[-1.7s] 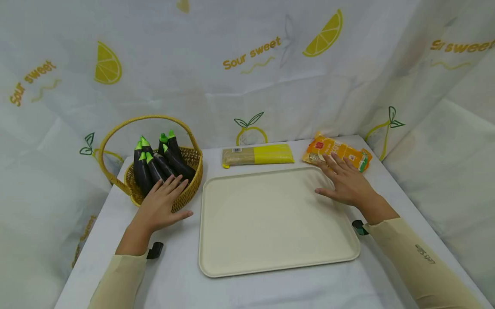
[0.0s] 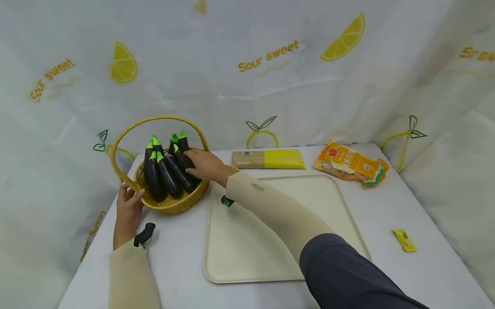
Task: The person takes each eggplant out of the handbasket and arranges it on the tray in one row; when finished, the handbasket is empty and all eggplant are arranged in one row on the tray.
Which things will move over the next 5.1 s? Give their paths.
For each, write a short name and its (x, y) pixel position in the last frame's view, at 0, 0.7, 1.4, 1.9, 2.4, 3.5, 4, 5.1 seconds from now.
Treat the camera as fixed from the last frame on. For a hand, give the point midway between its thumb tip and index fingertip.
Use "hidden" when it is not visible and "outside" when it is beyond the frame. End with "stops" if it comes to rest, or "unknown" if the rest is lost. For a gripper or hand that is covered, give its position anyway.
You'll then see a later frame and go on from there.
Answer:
dark purple eggplant: (184, 162) (186, 158) (229, 179) (228, 202) (223, 209) (219, 215) stops
dark purple eggplant without green cap: (178, 173) (178, 173) (178, 173) (178, 173) (178, 173) (179, 175) (174, 169) (191, 162)
right hand: (191, 162) (192, 155) (233, 168) (232, 191) (226, 196) (190, 169) (185, 171) (200, 160)

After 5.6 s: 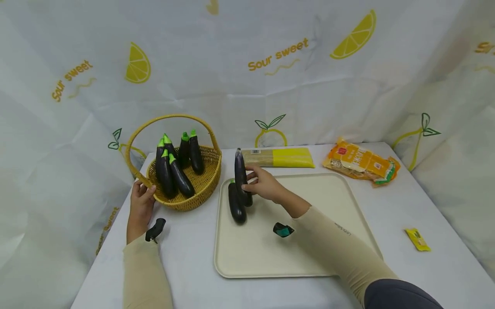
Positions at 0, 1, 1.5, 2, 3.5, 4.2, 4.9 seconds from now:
dark purple eggplant without green cap: (242, 179) (242, 204) (246, 203) (241, 203) (244, 200) stops
dark purple eggplant: (181, 178) (181, 178) (181, 178) (181, 178) (181, 176) (199, 167) (248, 185)
right hand: (248, 177) (250, 199) (249, 195) (245, 195) (186, 174) (202, 162) (251, 180)

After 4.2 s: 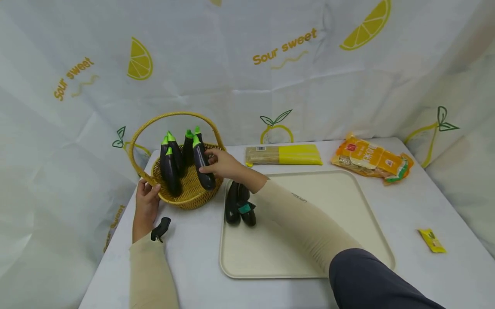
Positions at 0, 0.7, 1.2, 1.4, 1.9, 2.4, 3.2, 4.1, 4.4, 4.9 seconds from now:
dark purple eggplant: (203, 166) (252, 185) (259, 195) (259, 198) (260, 199) (265, 201) (263, 205) (258, 205) stops
right hand: (206, 161) (256, 179) (263, 189) (263, 191) (265, 190) (266, 193) (267, 186) (181, 169) (179, 168) (180, 164)

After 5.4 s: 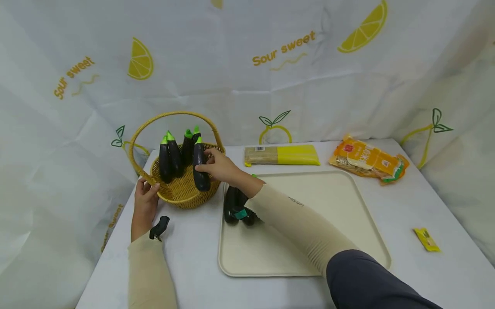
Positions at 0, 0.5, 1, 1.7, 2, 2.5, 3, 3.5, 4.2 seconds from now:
dark purple eggplant: (201, 167) (234, 172) (270, 182) (274, 198) (274, 199) stops
dark purple eggplant: (197, 136) (197, 136) (197, 136) (197, 136) (197, 136) (197, 136) (198, 152) stops
right hand: (204, 159) (238, 165) (275, 173) (276, 189) (277, 189) (264, 171) (211, 152) (206, 150) (205, 149)

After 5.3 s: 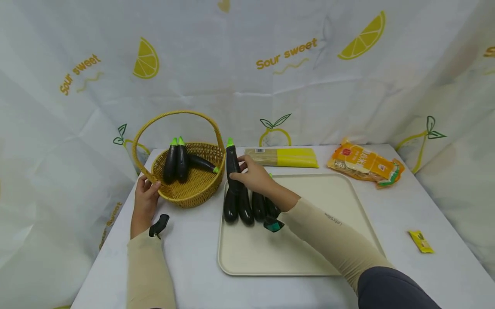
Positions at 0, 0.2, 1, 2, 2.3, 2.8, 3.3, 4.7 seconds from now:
dark purple eggplant: (233, 167) (249, 172) (286, 189) (287, 198) (291, 198) (289, 201) (292, 201) (284, 183)
right hand: (239, 166) (254, 169) (294, 185) (295, 194) (296, 189) (294, 194) (295, 193) (208, 159)

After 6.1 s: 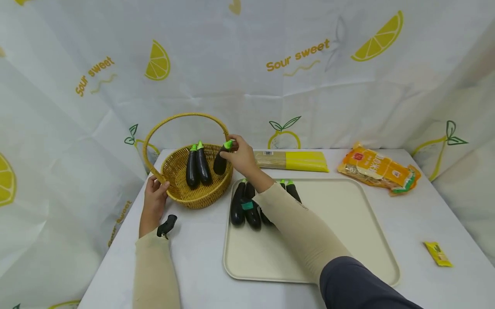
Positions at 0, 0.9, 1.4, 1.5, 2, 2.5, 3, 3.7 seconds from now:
dark purple eggplant: (223, 159) (270, 159) (301, 170) (306, 174) (312, 196) (311, 201) stops
right hand: (230, 143) (279, 136) (309, 147) (313, 152) (315, 174) (313, 182) (315, 195) (317, 192)

